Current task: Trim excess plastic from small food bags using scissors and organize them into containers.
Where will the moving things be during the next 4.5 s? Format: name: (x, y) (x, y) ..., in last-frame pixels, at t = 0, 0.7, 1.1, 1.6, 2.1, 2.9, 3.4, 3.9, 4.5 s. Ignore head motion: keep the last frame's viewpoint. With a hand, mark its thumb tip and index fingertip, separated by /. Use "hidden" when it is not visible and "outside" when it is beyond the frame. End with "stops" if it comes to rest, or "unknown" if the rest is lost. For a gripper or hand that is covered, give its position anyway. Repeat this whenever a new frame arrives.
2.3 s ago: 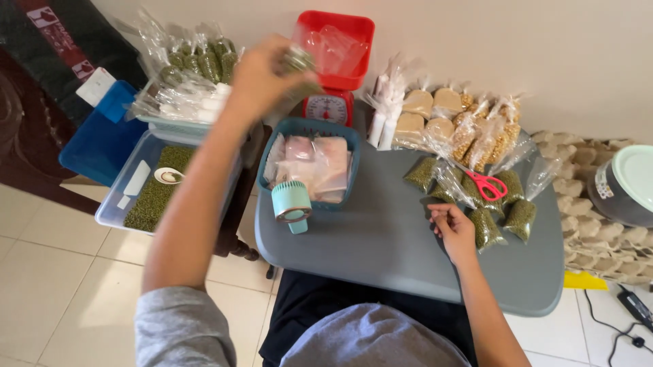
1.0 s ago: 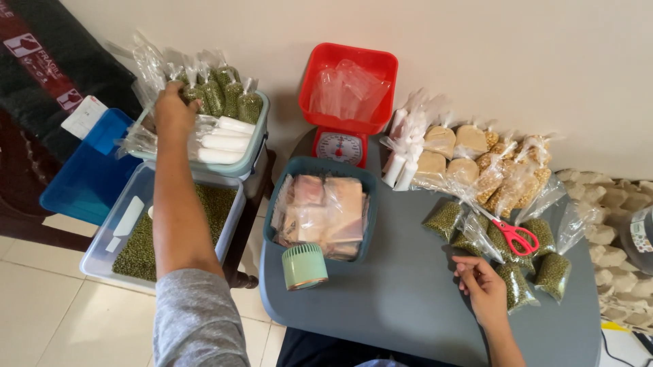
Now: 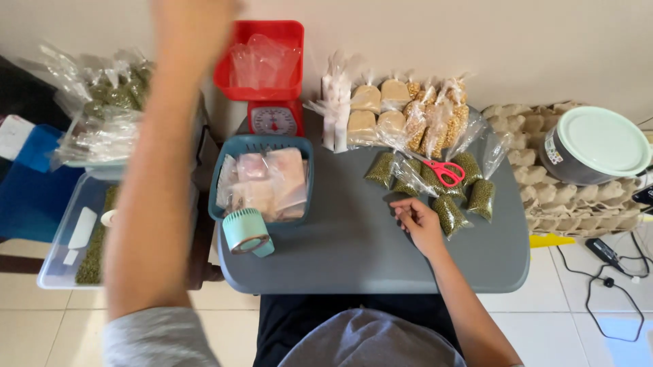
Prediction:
small bag of green mung beans: (382, 169) hidden hidden (391, 168) (375, 189) (373, 213) (373, 209) (367, 199) (375, 214)
left hand: outside (427, 171)/(423, 153) (393, 164)/(391, 151) (392, 169)/(391, 157) (385, 203)/(373, 177) (386, 219)/(380, 191) (383, 222)/(378, 188) (377, 210)/(364, 191) (378, 199)/(381, 178)
right hand: (399, 210)/(393, 204) (401, 208)/(398, 204) (399, 209)/(394, 203) (399, 210)/(397, 201) (404, 208)/(402, 191) (402, 209)/(398, 202) stops

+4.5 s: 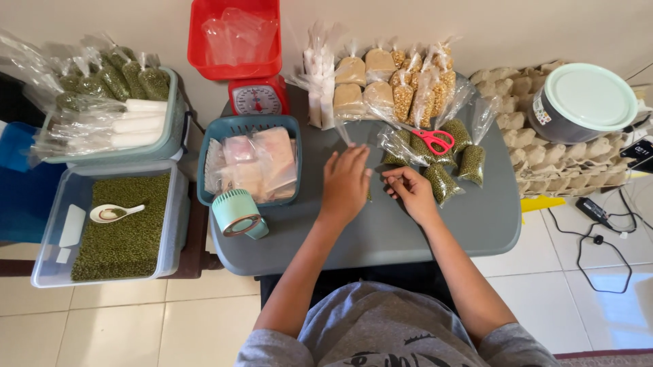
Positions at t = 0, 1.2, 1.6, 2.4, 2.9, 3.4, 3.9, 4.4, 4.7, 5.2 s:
small bag of green mung beans: (365, 186) (359, 185) (363, 184) (367, 195) (369, 197) (369, 199) (367, 199) (365, 195) stops
left hand: (367, 170)/(368, 149) (364, 207)/(354, 165) (375, 201)/(359, 167) (365, 177)/(370, 171) (365, 177)/(369, 176) (370, 179)/(369, 178) (365, 177)/(363, 182) (361, 177)/(364, 175) (362, 177)/(366, 168) (359, 175)/(368, 161)
right hand: (391, 178)/(385, 174) (375, 194)/(377, 173) (374, 196)/(375, 172) (364, 162)/(362, 159) (363, 138)/(353, 146) (361, 123)/(349, 135) (363, 114)/(352, 131) (354, 110)/(352, 102) (424, 122)/(429, 118) (438, 144)/(439, 140)

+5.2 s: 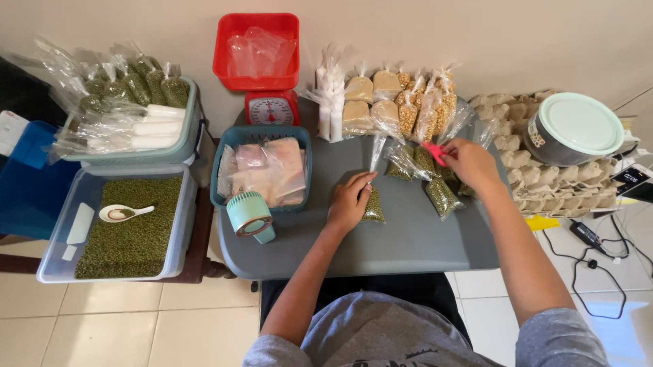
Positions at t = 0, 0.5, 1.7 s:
red-handled scissors: (434, 151) (430, 175) (401, 179)
left hand: (368, 186)/(377, 173) (366, 172)/(376, 162) (359, 166)/(369, 156)
right hand: (443, 161)/(444, 157) (438, 184)/(438, 173) (412, 181)/(410, 181)

